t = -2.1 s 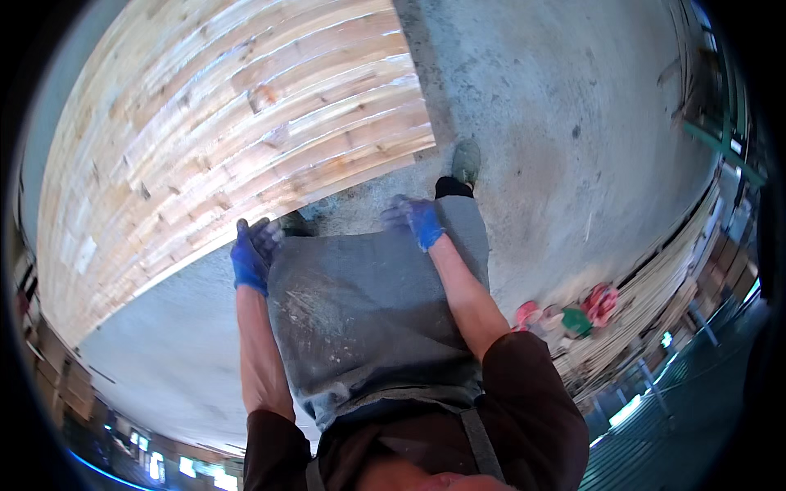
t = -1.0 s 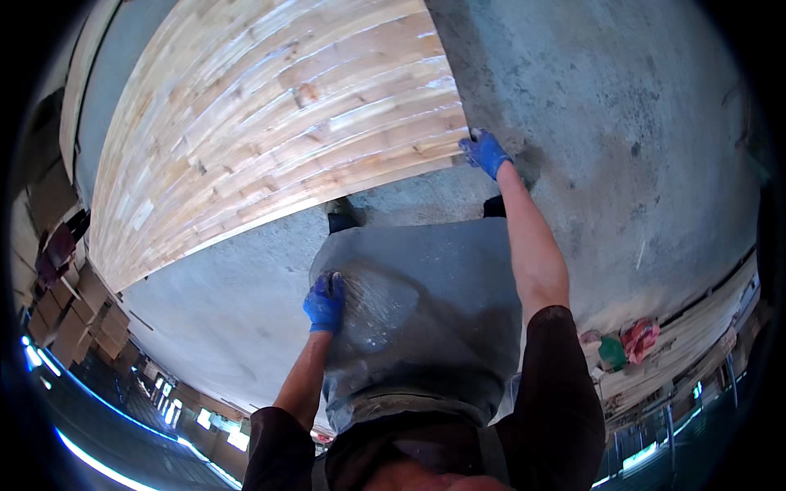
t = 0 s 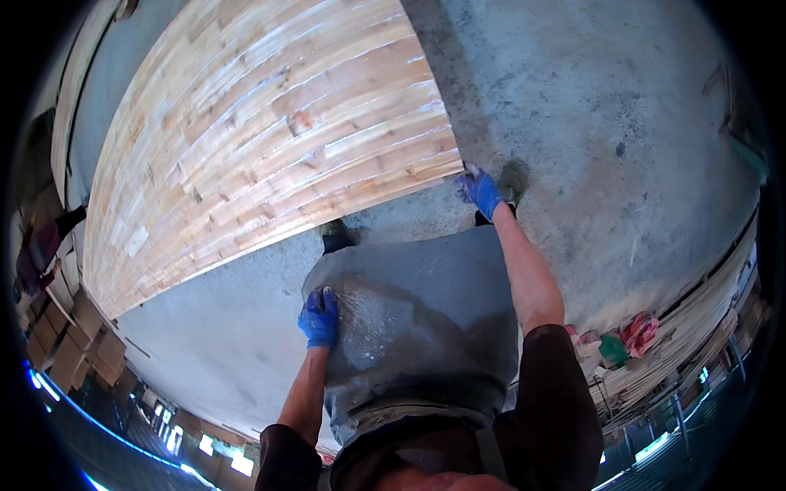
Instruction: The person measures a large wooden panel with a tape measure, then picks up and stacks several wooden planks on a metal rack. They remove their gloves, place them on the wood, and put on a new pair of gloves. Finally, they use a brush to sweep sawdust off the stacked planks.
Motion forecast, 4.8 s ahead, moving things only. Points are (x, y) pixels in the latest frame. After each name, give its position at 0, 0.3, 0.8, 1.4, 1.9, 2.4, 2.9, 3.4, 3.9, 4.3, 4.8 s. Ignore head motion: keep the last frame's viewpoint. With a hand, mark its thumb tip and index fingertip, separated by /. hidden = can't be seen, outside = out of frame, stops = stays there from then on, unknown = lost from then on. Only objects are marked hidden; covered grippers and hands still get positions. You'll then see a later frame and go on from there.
yellow tape measure: hidden hidden hidden hidden hidden hidden hidden hidden hidden (749, 274) (707, 331)
large laminated wooden panel: (252, 153) (158, 186) stops
left hand: (329, 292)/(325, 291) (329, 281)/(326, 283) (452, 245)/(449, 261) (666, 132)/(656, 137) (731, 143)/(725, 145) (739, 170)/(733, 166) (745, 199)/(742, 196) (753, 229)/(749, 227) unknown
right hand: (456, 178)/(457, 170) (534, 249)/(530, 243) (530, 352)/(526, 347) (660, 298)/(652, 298) (696, 271)/(692, 269) (754, 224)/(750, 223) unknown

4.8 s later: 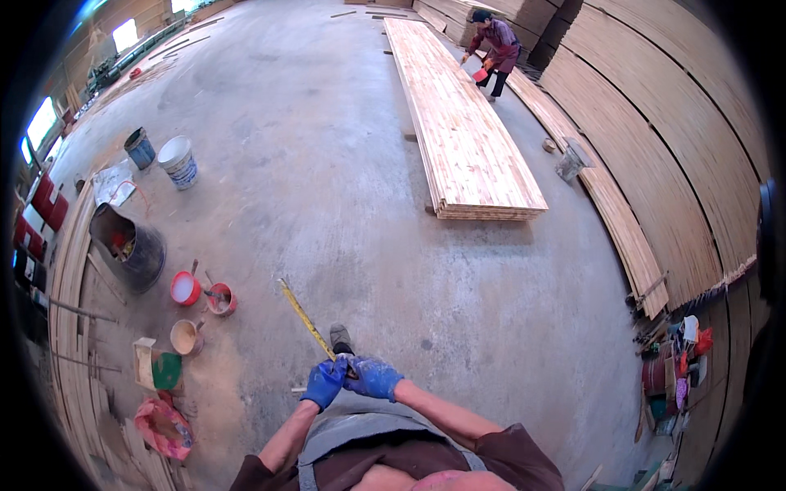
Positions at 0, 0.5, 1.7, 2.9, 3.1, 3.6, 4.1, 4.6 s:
yellow tape measure: (348, 367) (372, 220) (392, 92) (382, 58) (383, 52) (381, 46) (388, 43) (393, 46)
left hand: (345, 355)/(343, 368) (334, 175)/(341, 185) (317, 74)/(318, 80) (322, 53)/(322, 56) (323, 55)/(320, 58) (346, 27)/(346, 31) (367, 27)/(366, 30) (374, 35)/(375, 39)
right hand: (345, 376)/(344, 362) (371, 227)/(375, 230) (388, 91)/(391, 95) (380, 57)/(381, 60) (381, 51)/(382, 54) (379, 46)/(379, 47) (387, 42)/(386, 44) (392, 44)/(392, 46)

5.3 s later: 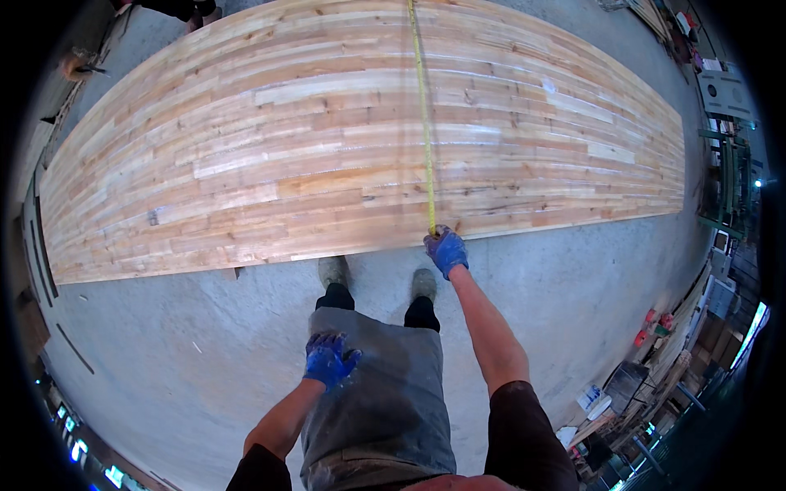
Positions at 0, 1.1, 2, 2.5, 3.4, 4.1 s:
yellow tape measure: (435, 234) (432, 237) (431, 237) (430, 252) (426, 251) (432, 254)
left hand: (358, 354)/(344, 335) (361, 353)/(348, 336) (356, 350)/(345, 336) (358, 354)/(349, 340) (363, 356)/(354, 343) (367, 357)/(358, 344)
right hand: (429, 237)/(432, 234) (426, 239)/(431, 237) (428, 240)/(431, 237) (426, 255)/(429, 253) stops

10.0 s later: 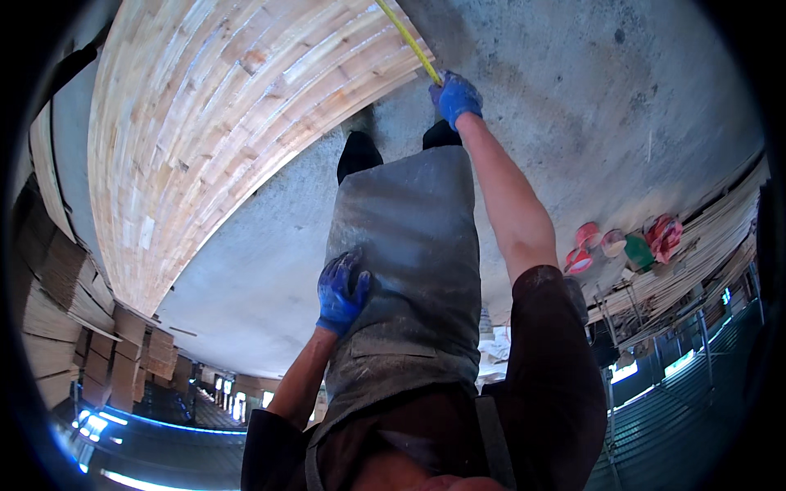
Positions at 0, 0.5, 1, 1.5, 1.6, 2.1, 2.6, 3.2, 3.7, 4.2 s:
yellow tape measure: (440, 82) (434, 78) (448, 95) (541, 274) (550, 277) (614, 247) (759, 205) hidden hidden hidden
left hand: (368, 275)/(360, 255) (373, 273)/(365, 253) (375, 262)/(367, 243) (427, 159)/(417, 146) (459, 128)/(445, 126) (673, 57)/(659, 53) unknown
right hand: (433, 87)/(441, 77) (428, 82)/(434, 71) (447, 106)/(452, 101) (537, 271)/(536, 273) (546, 271)/(541, 279) (614, 238)/(605, 243) (747, 198)/(749, 196) (750, 197)/(749, 192) (753, 207)/(752, 205) (749, 202)/(748, 202)

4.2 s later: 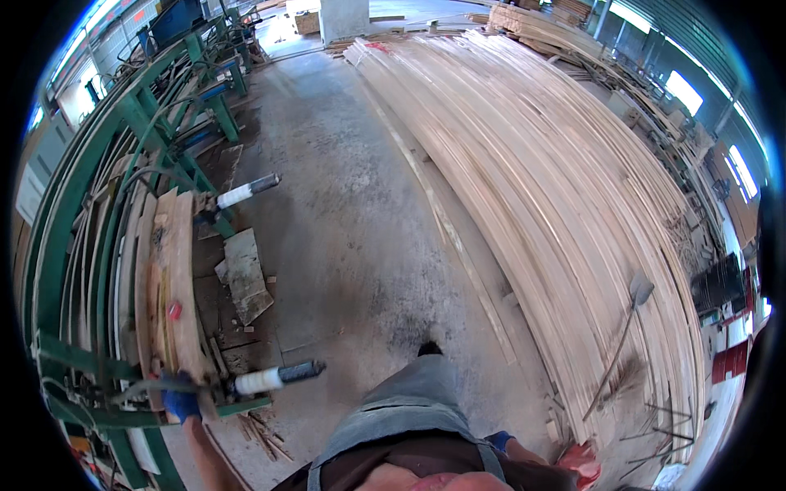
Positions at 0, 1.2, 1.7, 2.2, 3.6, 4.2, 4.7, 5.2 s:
left hand: (185, 375)/(180, 376) (296, 165)/(300, 169) (300, 97)/(301, 101) (306, 84)/(308, 87) (290, 46)/(292, 47) (295, 16)/(296, 18) (292, 10)/(291, 12) (276, 23)/(276, 24)
right hand: (483, 435)/(483, 441) (418, 147)/(419, 152) (382, 95)/(385, 99) (362, 63)/(362, 65) (329, 37)/(330, 38) (321, 22)/(321, 23) (312, 26)/(312, 26) (303, 20)/(303, 20)

